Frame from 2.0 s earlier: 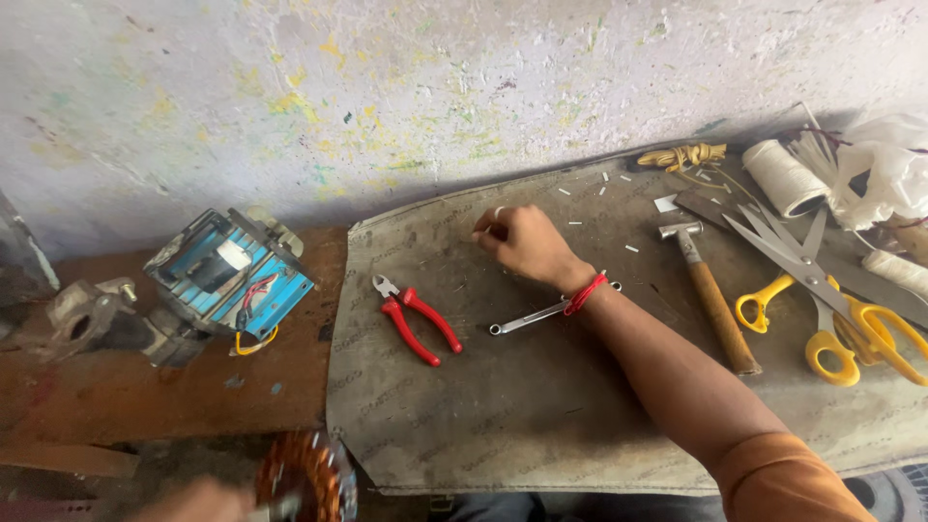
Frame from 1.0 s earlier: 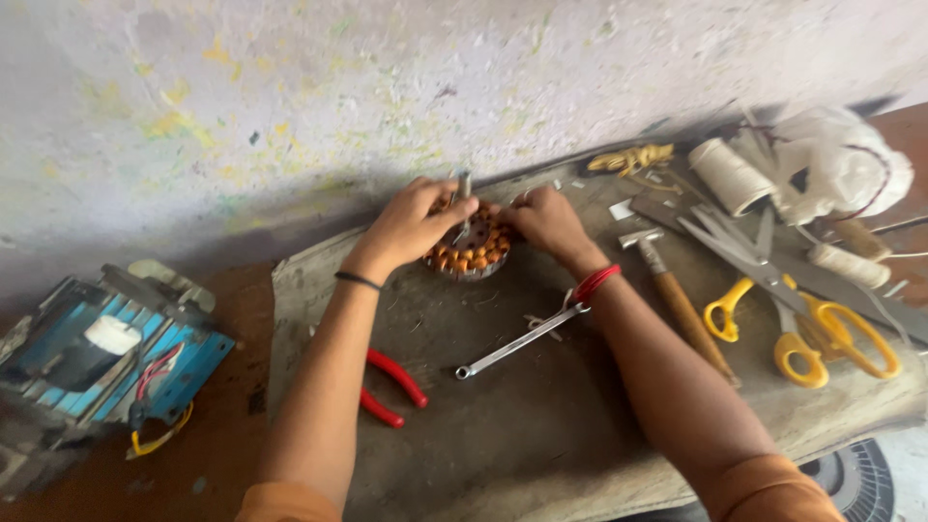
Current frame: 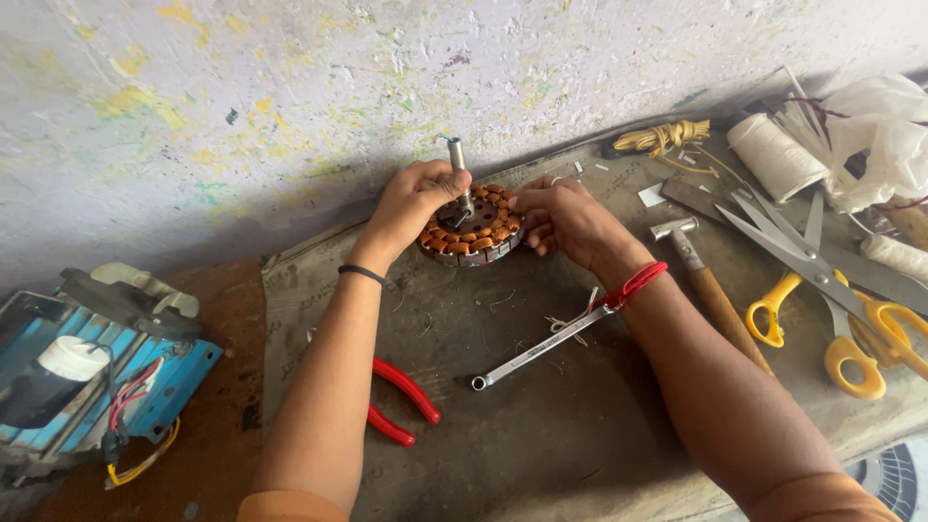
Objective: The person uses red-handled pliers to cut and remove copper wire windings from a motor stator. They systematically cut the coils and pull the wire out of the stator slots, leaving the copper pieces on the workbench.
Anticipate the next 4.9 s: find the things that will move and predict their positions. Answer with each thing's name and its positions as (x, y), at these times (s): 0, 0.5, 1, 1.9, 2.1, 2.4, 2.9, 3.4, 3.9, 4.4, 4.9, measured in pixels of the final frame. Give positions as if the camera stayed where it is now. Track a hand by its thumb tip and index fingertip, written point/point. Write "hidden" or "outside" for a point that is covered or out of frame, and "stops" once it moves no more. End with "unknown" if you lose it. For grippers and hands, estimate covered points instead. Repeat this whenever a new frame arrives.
copper-wound motor stator: (471, 225) (475, 222) (472, 225) (477, 220) (482, 221) (481, 214) (453, 219) stops
red-handled cutting pliers: (396, 396) (396, 396) (396, 396) (416, 337) (426, 336) (448, 285) (520, 223) (526, 284) (518, 284) stops
left hand: (466, 178)/(464, 188) (470, 188)/(478, 171) (453, 205)/(463, 172) (477, 192)/(473, 196) (491, 199)/(469, 173) (480, 213)/(463, 203) (457, 207)/(439, 174) (448, 195)/(437, 173) (449, 194)/(435, 178) stops
right hand: (517, 199)/(515, 201) (515, 188)/(517, 196) (513, 177)/(522, 173) (458, 366)/(451, 321) (464, 350)/(445, 305) (489, 306)/(449, 287) (531, 237)/(513, 242) (538, 297)/(527, 300) (535, 296)/(537, 306) (508, 303)/(524, 312) (506, 308)/(521, 315)

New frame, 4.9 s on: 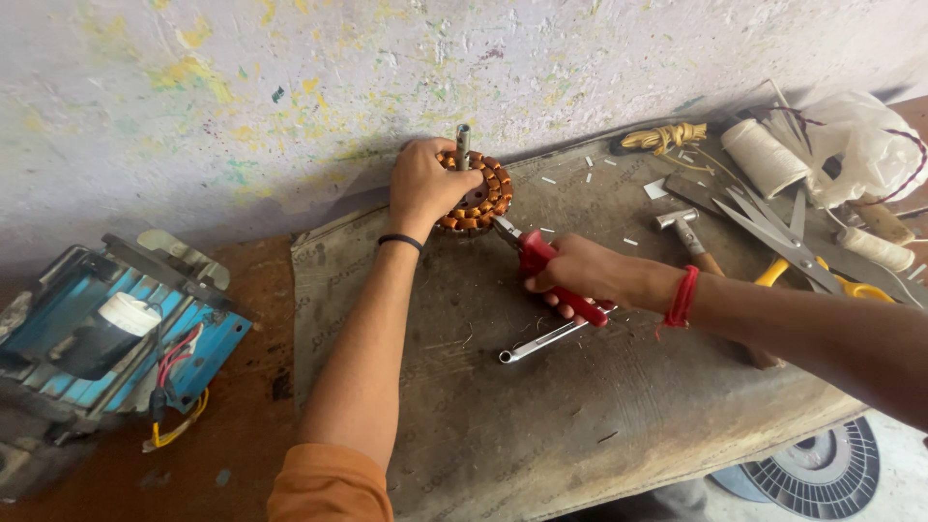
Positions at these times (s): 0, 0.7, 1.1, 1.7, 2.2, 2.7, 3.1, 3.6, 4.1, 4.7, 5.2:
right hand: (531, 286)/(547, 293) (553, 291)/(546, 298) (510, 284)/(556, 290) (556, 286)/(547, 297) (534, 282)/(540, 294) (544, 285)/(560, 290) (553, 285)/(549, 302) (543, 283)/(539, 285) (544, 284)/(558, 288) (550, 271)/(550, 283) (509, 276)/(540, 281)

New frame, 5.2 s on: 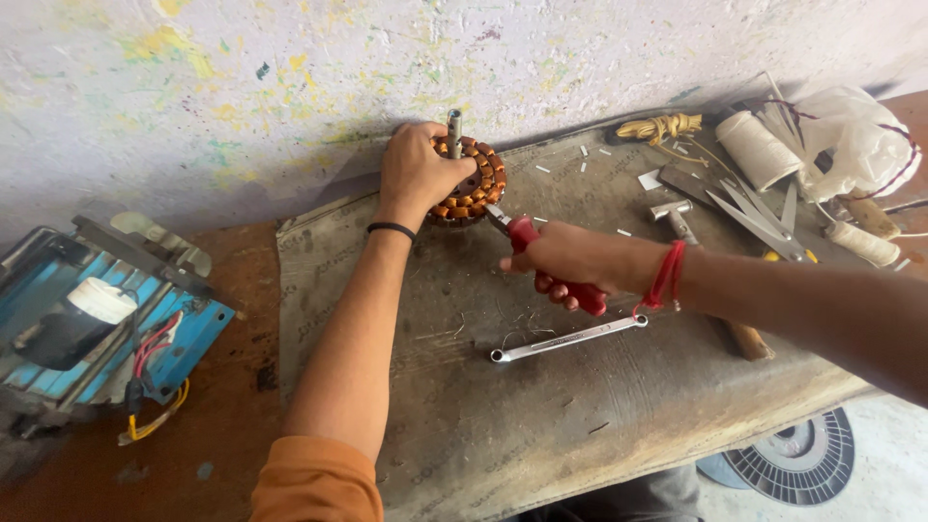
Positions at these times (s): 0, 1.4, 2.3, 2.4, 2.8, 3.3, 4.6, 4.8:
right hand: (504, 268)/(536, 273) (513, 272)/(521, 273) (512, 271)/(518, 281) (502, 268)/(530, 280) (516, 286)/(523, 291) (539, 271)/(531, 277) (543, 269)/(546, 275) (543, 268)/(546, 271)

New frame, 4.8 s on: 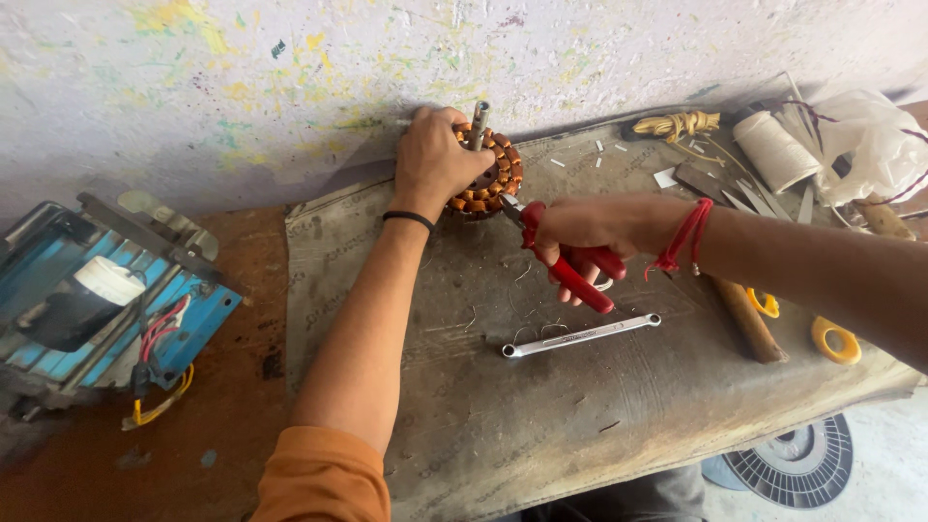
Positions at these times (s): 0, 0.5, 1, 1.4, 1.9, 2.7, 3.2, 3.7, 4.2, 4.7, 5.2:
copper-wound motor stator: (483, 174) (482, 171) (481, 172) (482, 172) (485, 169) (486, 170) (491, 135) (491, 111) (510, 126) (519, 98) (518, 88)
red-handled cutting pliers: (548, 239) (542, 236) (553, 235) (551, 237) (547, 234) (546, 227) (564, 213) (591, 256) stops
left hand: (487, 154)/(464, 128) (482, 151)/(463, 130) (486, 151)/(466, 129) (488, 152)/(467, 129) (485, 150)/(467, 128) (488, 149)/(467, 128) (495, 117)/(469, 85) (494, 95)/(469, 45) (512, 117)/(494, 64) (523, 89)/(493, 27) (528, 87)/(481, 28)
right hand: (556, 260)/(558, 263) (528, 267)/(545, 254) (567, 258)/(562, 267) (526, 248)/(535, 245) (535, 264)/(546, 261) (519, 249)/(538, 255) (577, 229)/(575, 199) (545, 174)/(544, 127) (546, 192)/(542, 168) (563, 150)/(569, 136) (547, 151)/(554, 152)

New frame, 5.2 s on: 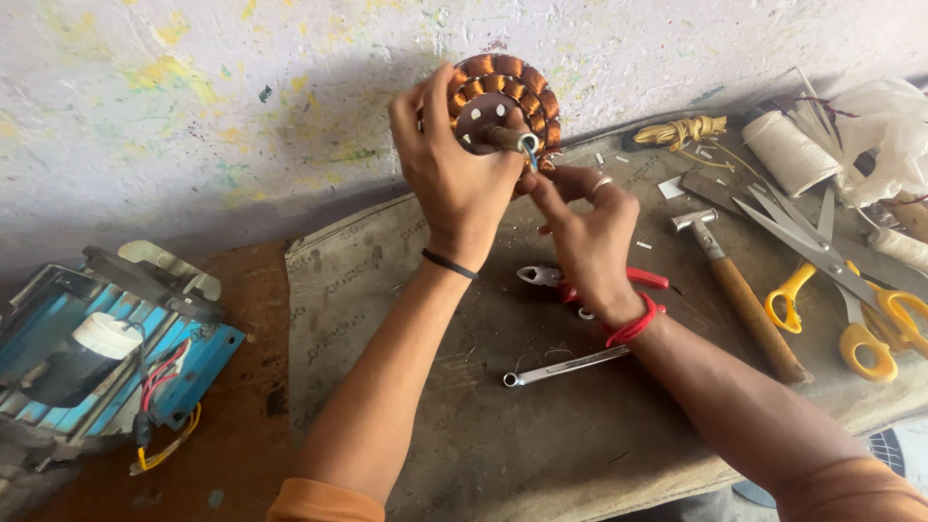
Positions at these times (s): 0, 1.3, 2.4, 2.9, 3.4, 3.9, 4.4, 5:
copper-wound motor stator: (496, 120) (488, 121) (425, 141) (443, 144) (471, 138) (448, 132) (467, 126) (470, 127)
red-handled cutting pliers: (571, 284) (571, 284) (527, 266) (525, 262) (529, 257) (520, 244) (524, 242) (513, 262)
left hand: (505, 118)/(449, 68) (493, 112)/(437, 67) (427, 128)/(401, 81) (445, 138)/(429, 82) (476, 142)/(470, 70) (448, 123)/(430, 64) (457, 122)/(444, 56) (470, 116)/(447, 52)
right hand: (530, 179)/(541, 177) (536, 196)/(552, 163) (564, 291)/(524, 270) (553, 282)/(539, 279) (552, 280)/(537, 279) (538, 279)/(533, 275) (497, 279)/(527, 289) (525, 286)/(515, 256)

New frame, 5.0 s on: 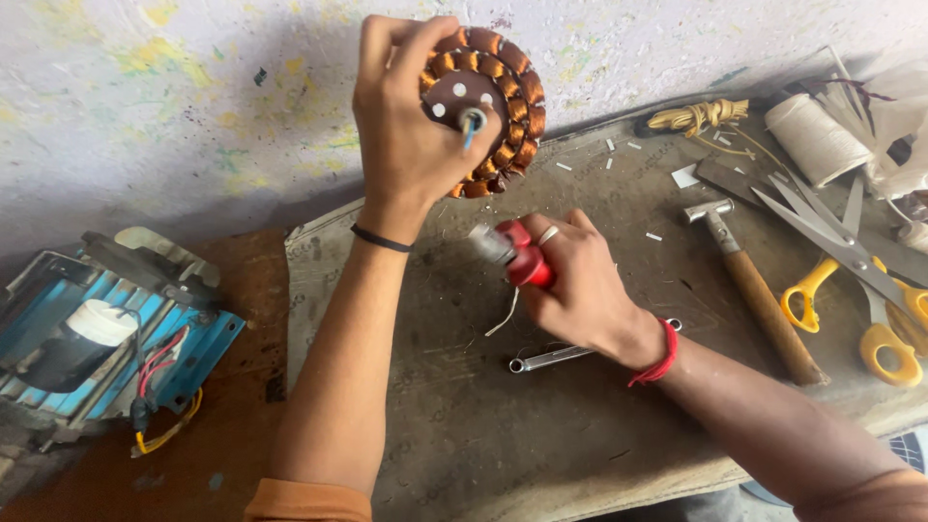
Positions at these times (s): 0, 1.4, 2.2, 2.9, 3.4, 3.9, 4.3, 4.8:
copper-wound motor stator: (477, 110) (521, 158) (512, 178) (471, 184) (473, 178) (452, 186) (447, 181) (466, 171)
red-handled cutting pliers: (519, 254) (578, 294) (578, 294) (578, 294) (572, 286) (564, 192) (541, 198) (600, 206)
left hand: (478, 99)/(454, 30) (519, 97)/(515, 137) (482, 88)/(479, 98) (516, 139)/(483, 164) (508, 128)/(468, 144) (478, 117)/(435, 171) (452, 103)/(441, 157) (469, 90)/(445, 149)
right hand: (533, 278)/(523, 246) (583, 166)/(570, 179) (562, 184)/(570, 165) (497, 267)/(508, 210) (594, 316)/(585, 258) (590, 242)/(536, 184) (590, 247)/(533, 184) (668, 231)/(618, 144)

